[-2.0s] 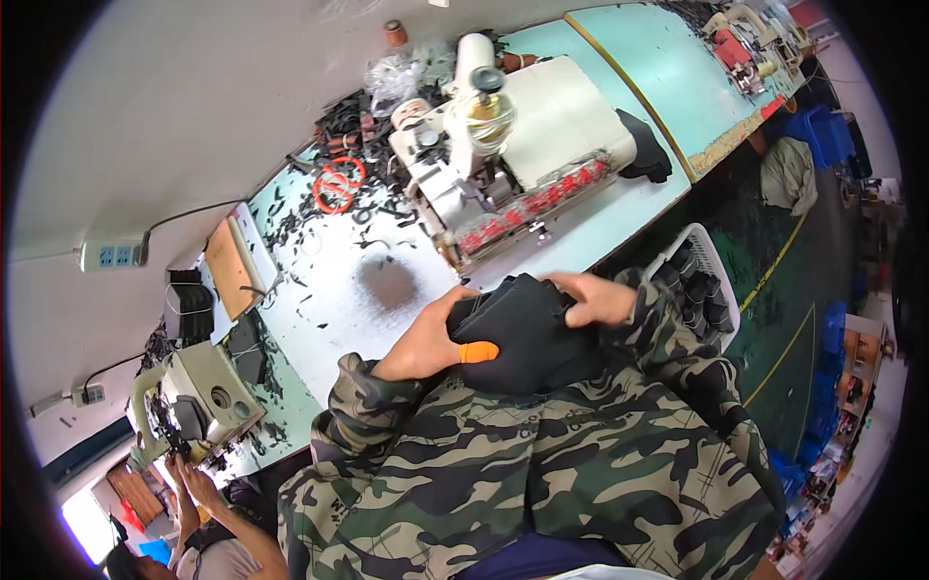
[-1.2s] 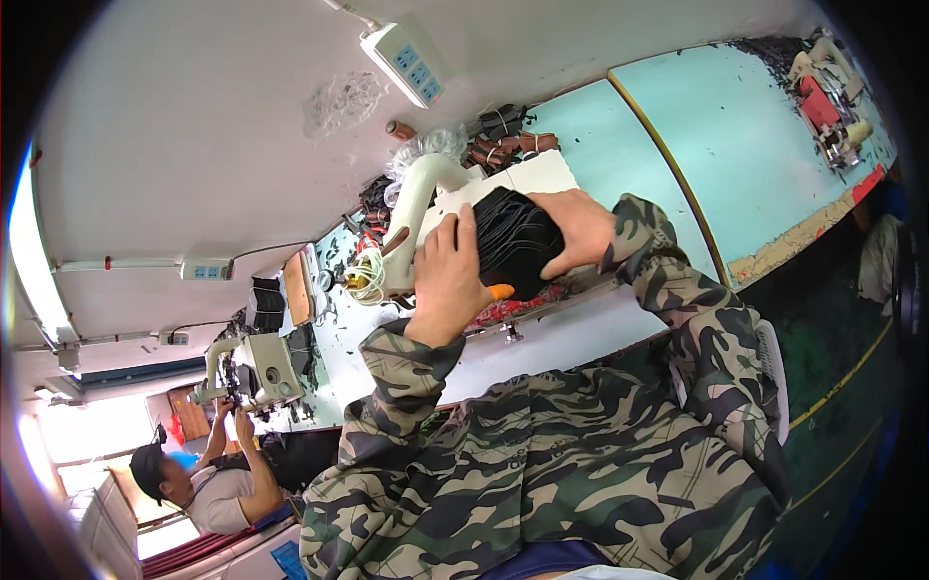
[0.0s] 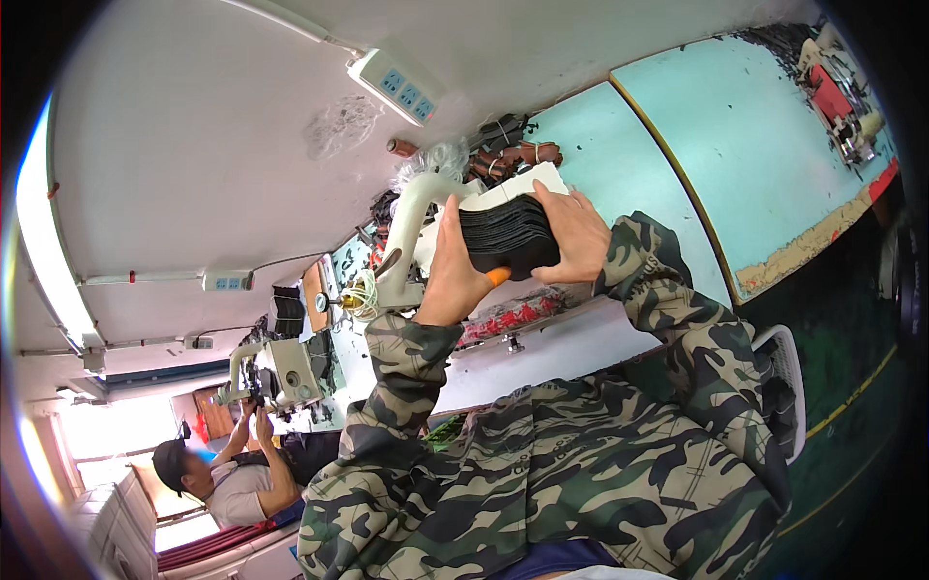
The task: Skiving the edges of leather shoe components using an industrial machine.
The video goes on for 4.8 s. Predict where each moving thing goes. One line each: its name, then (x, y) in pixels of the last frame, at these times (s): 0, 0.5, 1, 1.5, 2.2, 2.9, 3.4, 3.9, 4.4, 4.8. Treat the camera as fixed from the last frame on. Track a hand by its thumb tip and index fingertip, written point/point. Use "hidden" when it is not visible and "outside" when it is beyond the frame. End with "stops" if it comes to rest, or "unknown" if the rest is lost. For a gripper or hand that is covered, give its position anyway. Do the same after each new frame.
stack of black leather pieces: (508, 236) (522, 255) (520, 300) (453, 372) (474, 361) (465, 362) (472, 361) (475, 354) (471, 349) (476, 358)
left hand: (507, 273)/(453, 195) (508, 287)/(495, 213) (505, 336)/(499, 271) (443, 335)/(453, 331) (444, 337)/(456, 321) (441, 320)/(442, 317) (440, 324)/(448, 323) (441, 330)/(453, 329) (441, 313)/(446, 301) (444, 344)/(455, 330)
right hand: (540, 269)/(538, 183) (533, 278)/(524, 217) (537, 327)/(517, 263) (471, 375)/(462, 372) (490, 366)/(478, 362) (476, 368)/(467, 365) (489, 367)/(485, 357) (489, 364)/(484, 354) (490, 360)/(484, 353) (494, 370)/(491, 361)

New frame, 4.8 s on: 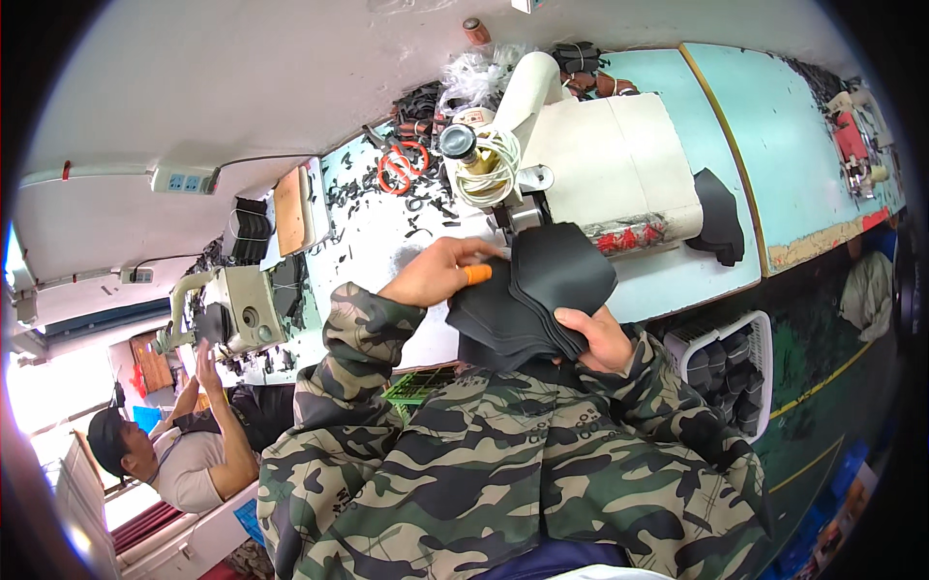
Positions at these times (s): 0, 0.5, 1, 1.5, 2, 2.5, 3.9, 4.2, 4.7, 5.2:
stack of black leather pieces: (530, 296) (522, 284) (523, 281) (530, 282) (545, 294) (546, 309) (536, 284) stops
left hand: (487, 274)/(501, 258) (488, 229)/(482, 234) (490, 231)/(486, 237) (495, 237)/(487, 247) (477, 221)/(454, 210) (463, 204)/(442, 190) (489, 244)/(490, 242) (499, 228)/(492, 228) (493, 235)/(486, 232) (482, 242)/(483, 243)
right hand: (560, 311)/(548, 301) (544, 300)/(533, 288) (547, 298)/(536, 286) (552, 299)/(539, 291) (586, 307)/(561, 297) (587, 329)/(565, 302) (565, 302)/(543, 301) (565, 300)/(541, 295) (566, 301)/(545, 290) (571, 300)/(547, 290)

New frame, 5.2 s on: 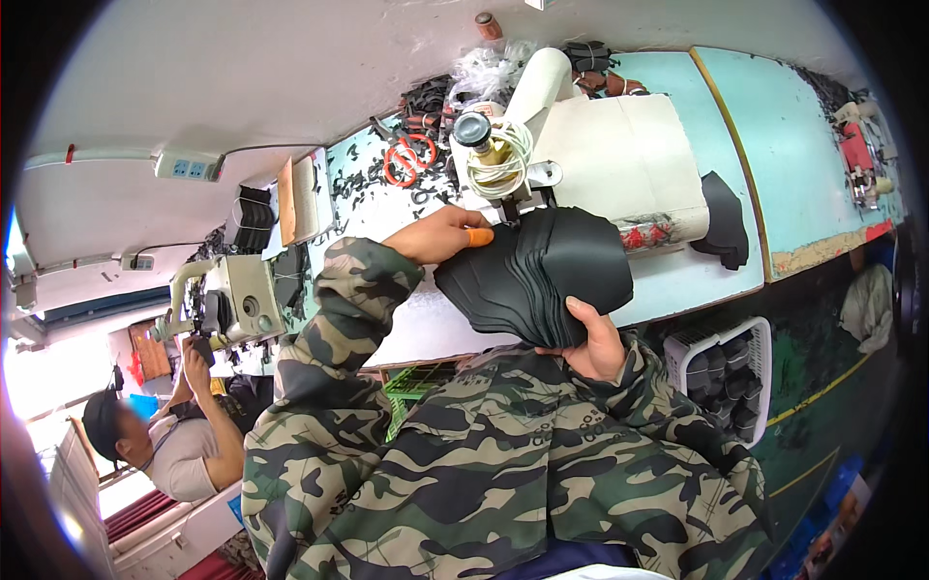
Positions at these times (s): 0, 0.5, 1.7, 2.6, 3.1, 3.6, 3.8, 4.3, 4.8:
stack of black leather pieces: (540, 277) (541, 276) (544, 274) (544, 271) (549, 271) (556, 271) (552, 272) (559, 270) (571, 275)
left hand: (484, 237)/(486, 239) (486, 239)/(487, 237) (500, 223)/(493, 225) (493, 233)/(493, 230) (494, 237)/(498, 240) (489, 239)/(498, 243) (489, 234)/(488, 236) (509, 223)/(501, 223) (492, 247)/(495, 254)
right hand: (573, 299)/(549, 289) (574, 300)/(554, 286) (582, 304)/(554, 293) (589, 301)/(555, 289) (590, 303)/(559, 287) (589, 305)/(557, 288) (588, 306)/(561, 283) (591, 305)/(560, 285) (592, 314)/(586, 279)

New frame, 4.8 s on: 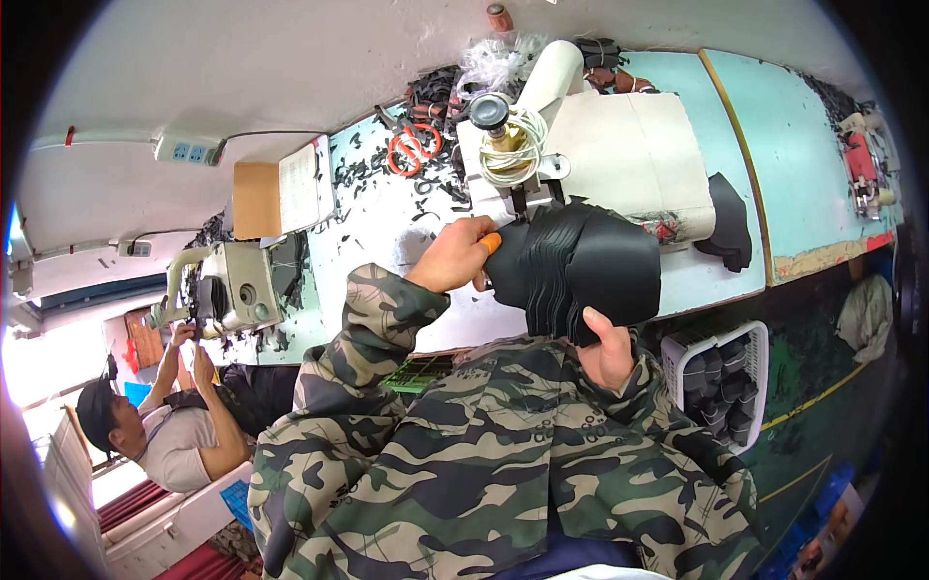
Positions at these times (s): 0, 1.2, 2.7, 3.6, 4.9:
stack of black leather pieces: (573, 271) (682, 173) (538, 309) (526, 307) (533, 310)
left hand: (494, 239)/(497, 247) (594, 269)/(592, 237) (530, 334)/(533, 299) (461, 184)/(470, 178) (523, 301)/(520, 289)
right hand: (593, 311)/(589, 276) (664, 212)/(692, 159) (552, 327)/(555, 279) (559, 323)/(584, 283) (578, 316)/(578, 299)

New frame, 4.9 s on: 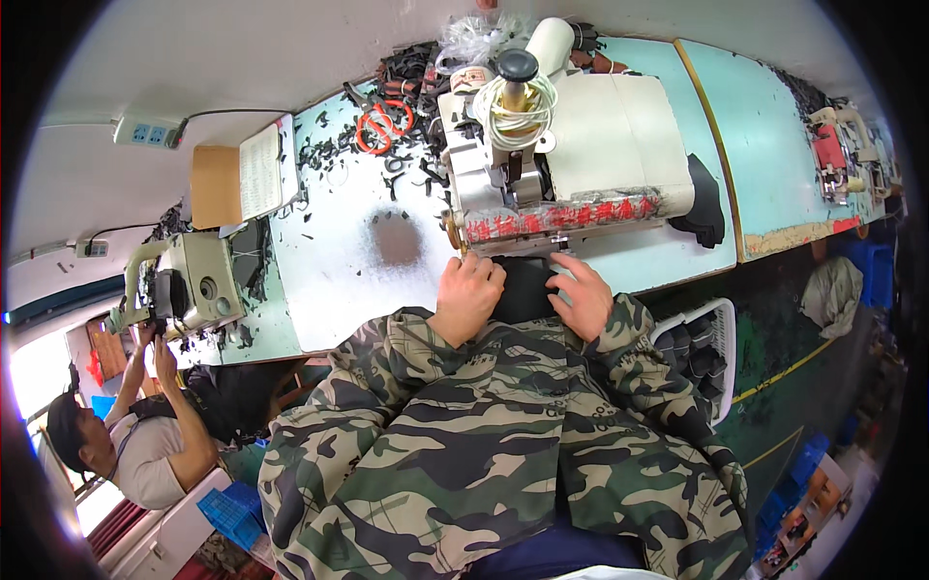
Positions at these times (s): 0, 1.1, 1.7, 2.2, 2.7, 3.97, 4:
single black leather piece: hidden (535, 230) (475, 268) (489, 235) (626, 126) (619, 136) (619, 136)
left hand: (498, 287)/(494, 274) (474, 203)/(491, 203) (470, 229)/(475, 245) (479, 199)/(491, 212) (512, 271)/(495, 261) (486, 196)/(492, 210) (487, 196)/(493, 209)
right hand: (555, 300)/(554, 282) (551, 205)/(536, 200) (497, 290)/(488, 263) (534, 267)/(543, 231) (632, 170)/(636, 152) (549, 229)/(538, 215) (550, 239)/(539, 223)

